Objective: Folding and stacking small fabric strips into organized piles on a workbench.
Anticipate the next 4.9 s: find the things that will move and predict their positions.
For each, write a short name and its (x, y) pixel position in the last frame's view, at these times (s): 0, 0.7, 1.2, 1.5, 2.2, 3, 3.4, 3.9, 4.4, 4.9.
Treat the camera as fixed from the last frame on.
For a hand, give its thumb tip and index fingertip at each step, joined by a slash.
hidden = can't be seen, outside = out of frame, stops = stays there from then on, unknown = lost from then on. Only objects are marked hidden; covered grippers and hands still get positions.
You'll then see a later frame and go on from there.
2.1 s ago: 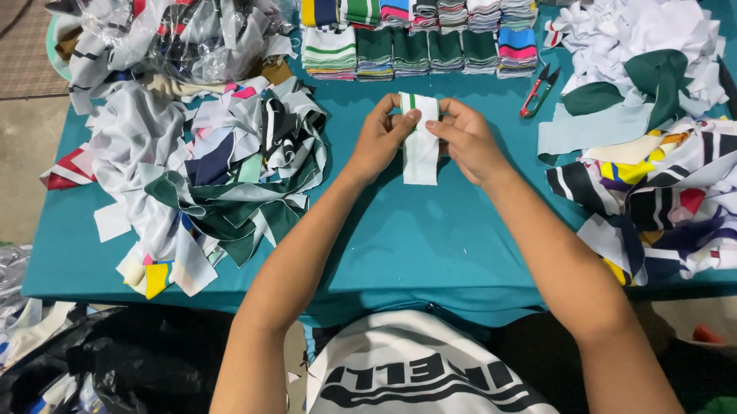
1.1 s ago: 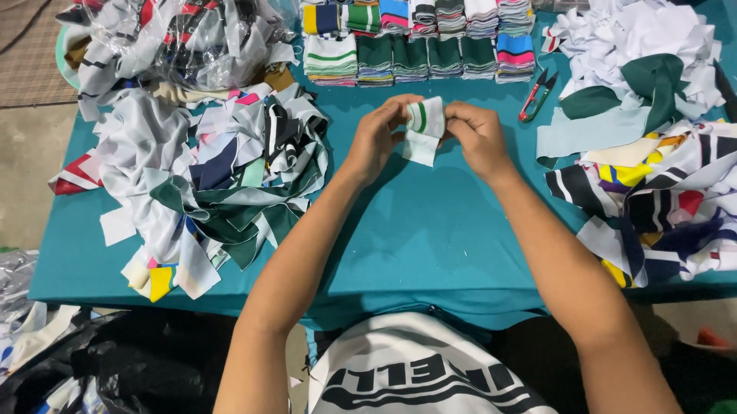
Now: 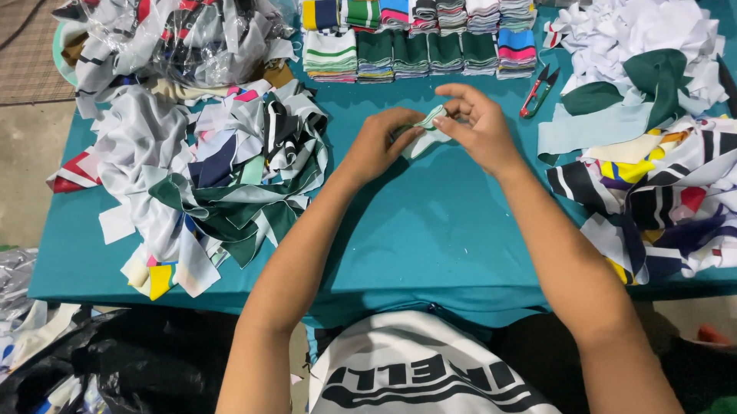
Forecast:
white fabric strip with green stripe: (426, 130) (427, 124) (425, 119) (421, 117) (417, 114) (343, 43) (331, 46) stops
left hand: (423, 127)/(429, 115) (406, 127)/(415, 114) (400, 122)/(402, 116) (394, 110)/(404, 102) (391, 107)/(399, 99) (321, 38)/(315, 40) (312, 45)/(307, 45) (315, 54)/(324, 38) (309, 58)/(317, 48) (319, 67)/(318, 52)
right hand: (434, 120)/(437, 91) (447, 123)/(447, 115) (446, 127)/(444, 119) (442, 121)/(441, 113) (438, 118)/(439, 111) (367, 42)/(379, 49) (349, 45)/(365, 56) (348, 57)/(344, 40) (349, 61)/(348, 53) (364, 55)/(360, 47)

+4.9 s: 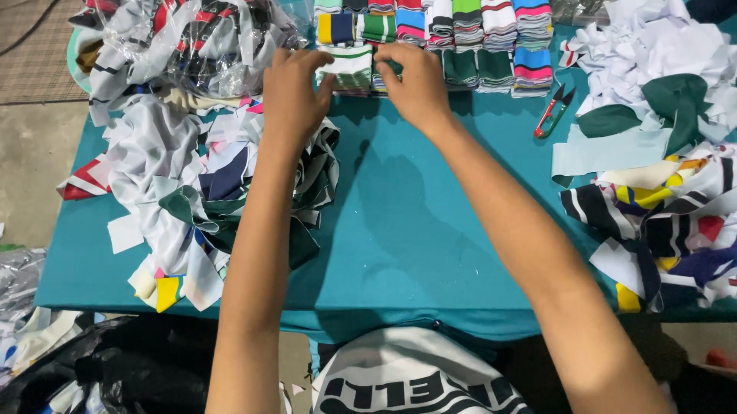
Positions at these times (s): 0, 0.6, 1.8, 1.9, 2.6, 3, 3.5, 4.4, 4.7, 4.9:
long dark green and pale blue fabric strip: hidden (380, 143) (451, 127) (453, 127) (448, 119) (443, 127) (453, 156) (438, 151) (434, 153) (425, 145)
black and white striped fabric scraps: hidden (313, 153) (358, 147) (352, 150) (295, 161) (303, 165) stops
left hand: (332, 75)/(332, 61) (371, 150)/(383, 128) (394, 162)/(389, 127) (408, 183)/(407, 140) (307, 169)/(303, 159) (404, 140)/(385, 133) (451, 187)/(443, 156) (417, 121)/(414, 139) (428, 134)/(424, 134) (412, 120)/(407, 116)
right hand: (378, 65)/(374, 57) (408, 162)/(407, 126) (494, 89)/(492, 98) (498, 92)/(493, 86) (502, 87)/(494, 84) (487, 107)/(477, 98) (480, 121)/(468, 94) (441, 149)/(439, 149) (433, 155)/(433, 148) (422, 169)/(422, 161)

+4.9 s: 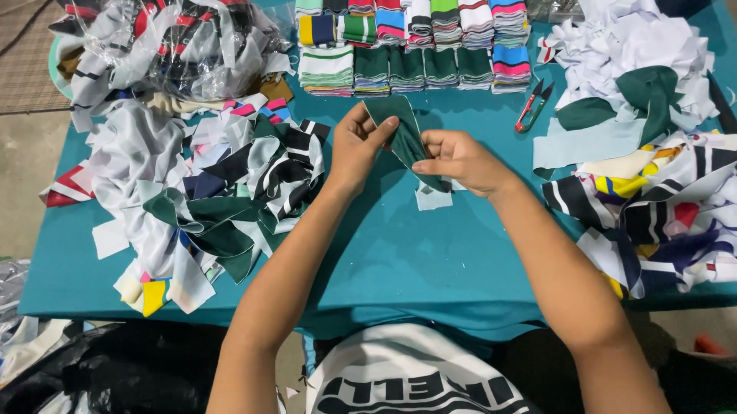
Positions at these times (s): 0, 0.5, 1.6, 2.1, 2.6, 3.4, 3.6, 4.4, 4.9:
long dark green and pale blue fabric strip: (410, 144) (423, 147) (417, 151) (414, 159) (414, 160) (411, 162) (412, 162) (417, 159) (413, 152)
left hand: (396, 120)/(392, 116) (392, 123)/(387, 123) (410, 129)/(411, 134) (408, 133)/(409, 133) (412, 131)/(408, 143) (411, 129)/(410, 141) (406, 126)/(405, 148) (414, 136)/(415, 144) (413, 135)/(412, 141)
right hand: (407, 167)/(407, 160) (442, 123)/(429, 134) (429, 129)/(429, 114) (425, 131)/(421, 132) (421, 132)/(419, 133) (426, 131)/(414, 139) (426, 129)/(415, 140) stops

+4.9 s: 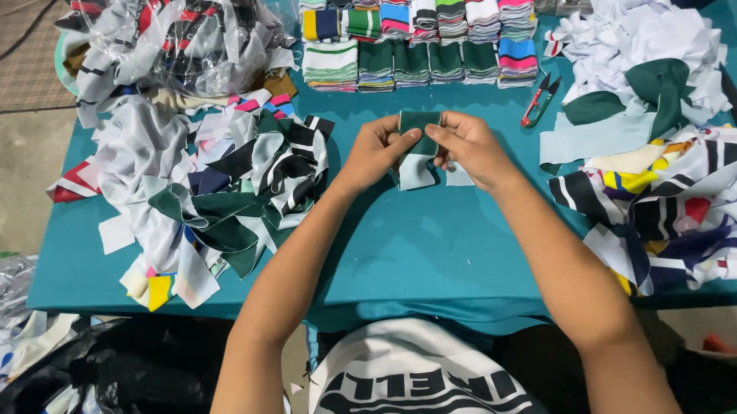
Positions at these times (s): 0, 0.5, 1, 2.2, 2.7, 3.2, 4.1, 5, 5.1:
long dark green and pale blue fabric strip: (418, 149) (420, 151) (424, 148) (421, 145) (423, 146) (419, 141) (418, 136) stops
left hand: (418, 132)/(417, 138) (415, 129)/(413, 147) (421, 142)/(419, 144) (398, 126)/(417, 136) (420, 134)/(423, 128) (416, 127)/(422, 121) (415, 127)/(414, 131) (419, 135)/(421, 128) (415, 128)/(420, 127)
right hand: (429, 130)/(426, 138) (433, 124)/(428, 141) (426, 132)/(423, 131) (448, 128)/(429, 125) (447, 121)/(430, 120) (425, 122)/(422, 94) (419, 132)/(417, 120) (426, 129)/(421, 124) (428, 129)/(423, 124)

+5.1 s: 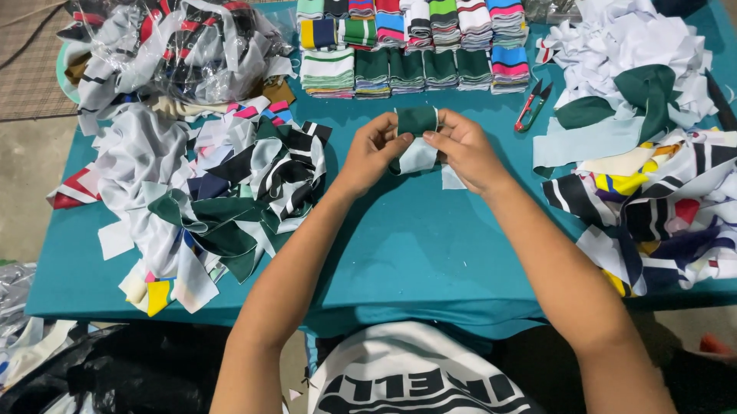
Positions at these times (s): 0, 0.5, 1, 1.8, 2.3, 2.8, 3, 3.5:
long dark green and pale blue fabric strip: (417, 139) (418, 152) (415, 148) (432, 153) (419, 173) (417, 175) stops
left hand: (410, 134)/(415, 133) (393, 141)/(419, 136) (410, 129)/(414, 133) (432, 168)/(434, 152) (401, 130)/(410, 132) (397, 126)/(403, 138) stops
right hand: (423, 134)/(418, 130) (439, 134)/(425, 133) (436, 129)/(423, 115) (452, 117)/(444, 114) (421, 135)/(410, 135) (421, 141)/(412, 151) (424, 129)/(421, 157) (419, 139)/(411, 153)

